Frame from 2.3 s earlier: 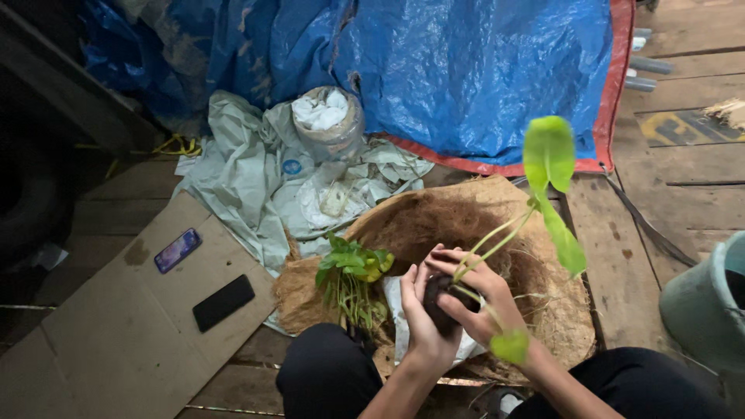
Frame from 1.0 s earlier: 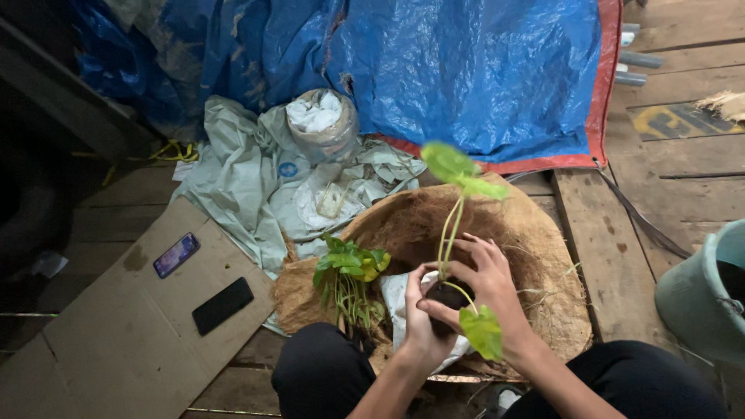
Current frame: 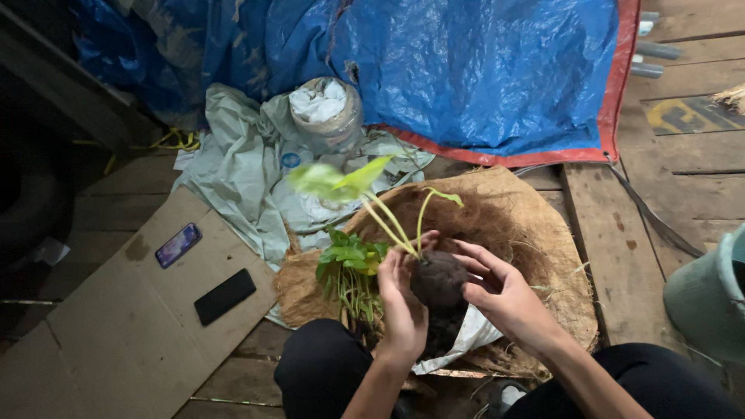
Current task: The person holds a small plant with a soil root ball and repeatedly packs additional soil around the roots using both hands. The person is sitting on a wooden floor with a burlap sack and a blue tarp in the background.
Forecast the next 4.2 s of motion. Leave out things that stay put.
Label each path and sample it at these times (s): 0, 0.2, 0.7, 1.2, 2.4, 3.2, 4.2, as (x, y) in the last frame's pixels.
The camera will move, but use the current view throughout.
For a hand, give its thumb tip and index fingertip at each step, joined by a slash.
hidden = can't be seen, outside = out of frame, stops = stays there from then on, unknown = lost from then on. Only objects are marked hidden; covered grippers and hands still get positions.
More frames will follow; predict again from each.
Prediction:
small leafy plant with soil root ball: (438, 278) (429, 284) (426, 277) (420, 278) (414, 279) (408, 277) (405, 278)
dark clump of soil: hidden hidden hidden hidden hidden (449, 303) (457, 246)
left hand: (386, 255)/(426, 241) (398, 258)/(442, 257) (399, 248)/(435, 254) (391, 252)/(420, 251) (382, 257)/(411, 253) (375, 257)/(404, 253) (375, 256)/(402, 252)
right hand: (463, 289)/(452, 245) (453, 293)/(441, 258) (484, 229)/(483, 219) (438, 304)/(436, 288) (449, 331)/(449, 307) (442, 315)/(449, 290) (455, 248)/(448, 243)

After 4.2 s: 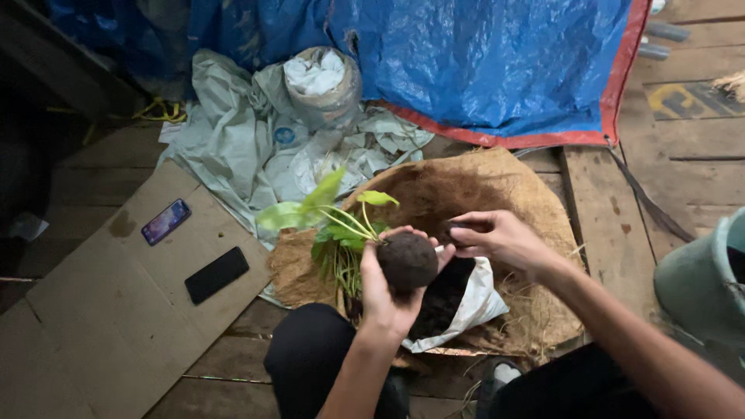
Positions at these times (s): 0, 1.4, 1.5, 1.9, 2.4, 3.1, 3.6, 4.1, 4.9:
small leafy plant with soil root ball: (406, 260) (404, 259) (401, 257) (405, 250) (406, 244) (423, 240) (421, 247) (428, 255) (425, 254)
dark clump of soil: (458, 230) (482, 246) (483, 246) (477, 243) (494, 235) (499, 245) (498, 234) (486, 258) (485, 255)
left hand: (376, 238)/(404, 234) (382, 223)/(412, 234) (381, 223)/(409, 232) (383, 220)/(411, 225) (384, 211)/(417, 218) (392, 205)/(438, 215) (388, 215)/(432, 221) (406, 218)/(443, 228) (395, 211)/(445, 228)
right hand: (456, 232)/(449, 228) (470, 252)/(466, 248) (472, 254)/(463, 248) (466, 248)/(457, 240) (499, 236)/(477, 215) (504, 254)/(486, 236) (502, 247)/(488, 220) (486, 270)/(473, 242) (499, 265)/(486, 251)

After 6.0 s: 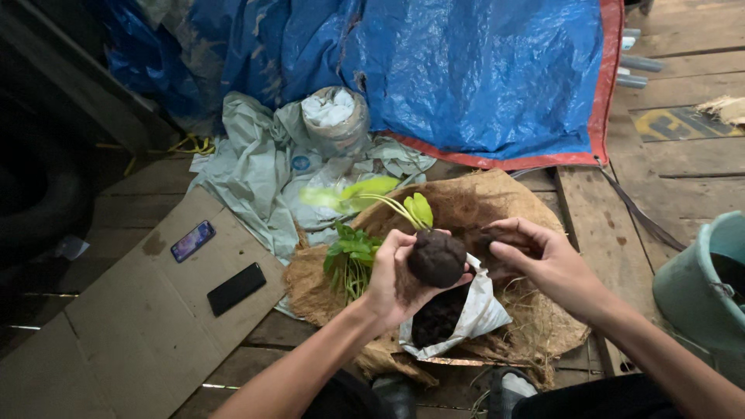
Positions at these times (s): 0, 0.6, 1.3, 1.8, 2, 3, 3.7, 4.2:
small leafy plant with soil root ball: (436, 258) (450, 257) (456, 269) (470, 279) (470, 281) (464, 281) stops
dark clump of soil: (495, 240) (483, 247) (480, 267) hidden hidden (486, 273) hidden hidden
left hand: (413, 235)/(449, 237) (478, 288)/(453, 236) (488, 303)/(473, 247) (496, 317)/(484, 264) (497, 319)/(488, 266) (493, 314)/(480, 253) (495, 318)/(483, 260) (485, 318)/(478, 258)
right hand: (498, 247)/(485, 232) (491, 258)/(481, 246) (485, 277)/(477, 251) (511, 299)/(488, 271) (505, 304)/(482, 272) (492, 297)/(486, 259) (499, 302)/(482, 272) (489, 323)/(471, 282)

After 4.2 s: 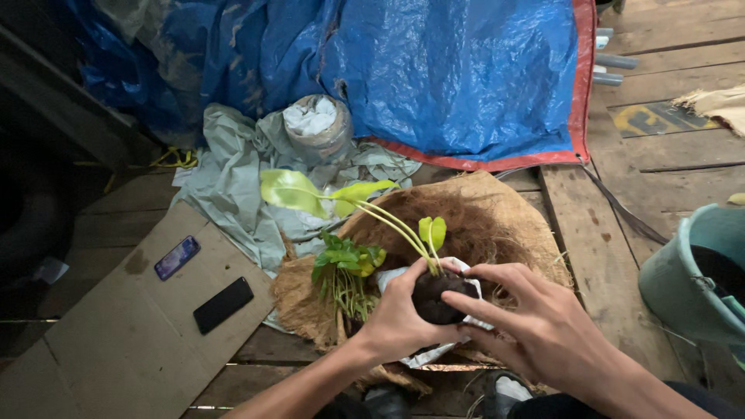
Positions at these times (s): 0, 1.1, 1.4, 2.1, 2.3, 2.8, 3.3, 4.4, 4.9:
small leafy plant with soil root ball: (442, 297) (444, 300) (443, 294) (433, 281) (417, 273) (402, 272) (398, 284) (412, 283) (436, 288)
dark clump of soil: hidden hidden hidden (483, 271) (480, 277) (473, 310) (485, 301) (480, 274) (453, 275)
left hand: (468, 332)/(459, 270) (456, 293)/(459, 276) (450, 281)/(457, 270) (429, 259)/(439, 255) (410, 249)/(424, 243) (389, 250)/(409, 244) (387, 264)/(407, 260) (398, 257)/(426, 258) (425, 260)/(448, 261)
right hand: (473, 337)/(452, 297) (471, 304)/(459, 251) (474, 303)/(466, 269) (486, 287)/(475, 268) (485, 278)/(468, 269) (473, 314)/(460, 307) (489, 295)/(475, 295) (498, 270)/(474, 264) (464, 299)/(444, 270)

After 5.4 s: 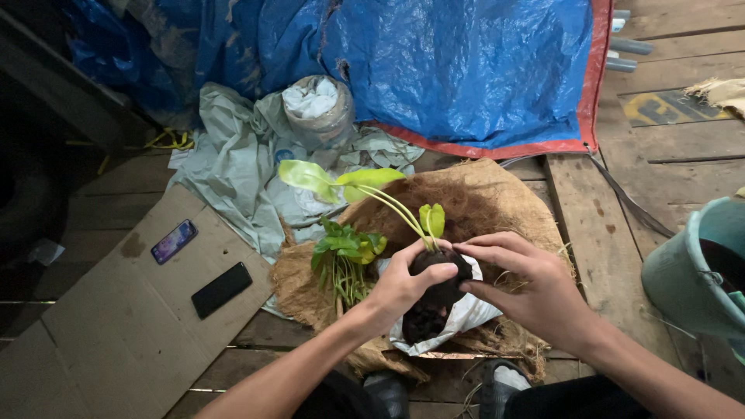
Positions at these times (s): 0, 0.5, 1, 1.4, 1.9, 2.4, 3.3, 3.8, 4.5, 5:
left hand: (451, 268)/(454, 254) (457, 278)/(462, 258) (457, 279)/(461, 262) (440, 250)/(460, 246) (448, 255)/(464, 244) (447, 257)/(461, 245) (431, 249)/(449, 241) (428, 243)/(448, 241) (443, 250)/(445, 240) (441, 254)/(445, 245)
right hand: (469, 291)/(459, 250) (473, 297)/(462, 258) (472, 298)/(461, 262) (474, 280)/(469, 246) (472, 274)/(474, 253) (465, 279)/(466, 248) (460, 301)/(448, 245) (475, 285)/(460, 245) (483, 274)/(466, 240) (471, 316)/(449, 256)

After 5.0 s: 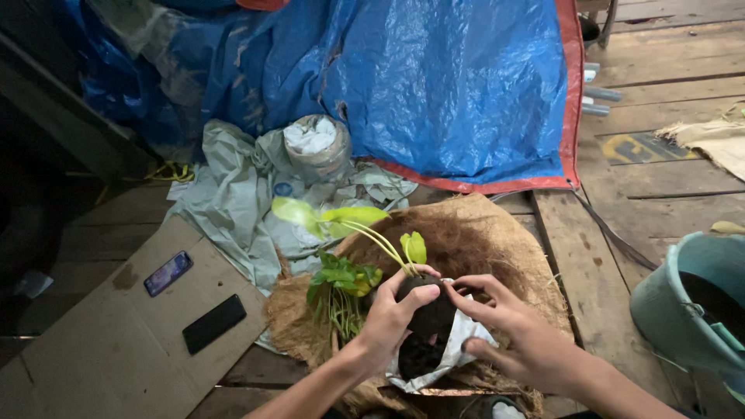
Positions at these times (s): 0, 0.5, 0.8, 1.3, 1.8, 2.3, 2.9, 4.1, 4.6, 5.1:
small leafy plant with soil root ball: (426, 306) (429, 305) (430, 306) (429, 298) (426, 300) (427, 302) (418, 297) (438, 314) (447, 317) (449, 321)
left hand: (433, 288)/(437, 279) (440, 295)/(443, 283) (438, 290)/(444, 279) (422, 276)/(437, 270) (419, 276)/(431, 274) (422, 281)/(434, 275) (427, 285)/(428, 273) (443, 300)/(452, 289) (452, 308)/(459, 297) (462, 320)/(465, 300)
right hand: (463, 349)/(441, 289) (462, 347)/(443, 283) (462, 343)/(448, 276) (458, 340)/(448, 271) (453, 328)/(439, 285) (454, 327)/(436, 285) (453, 325)/(434, 281) (462, 316)/(452, 294) (471, 305)/(455, 257) (467, 309)/(445, 266)

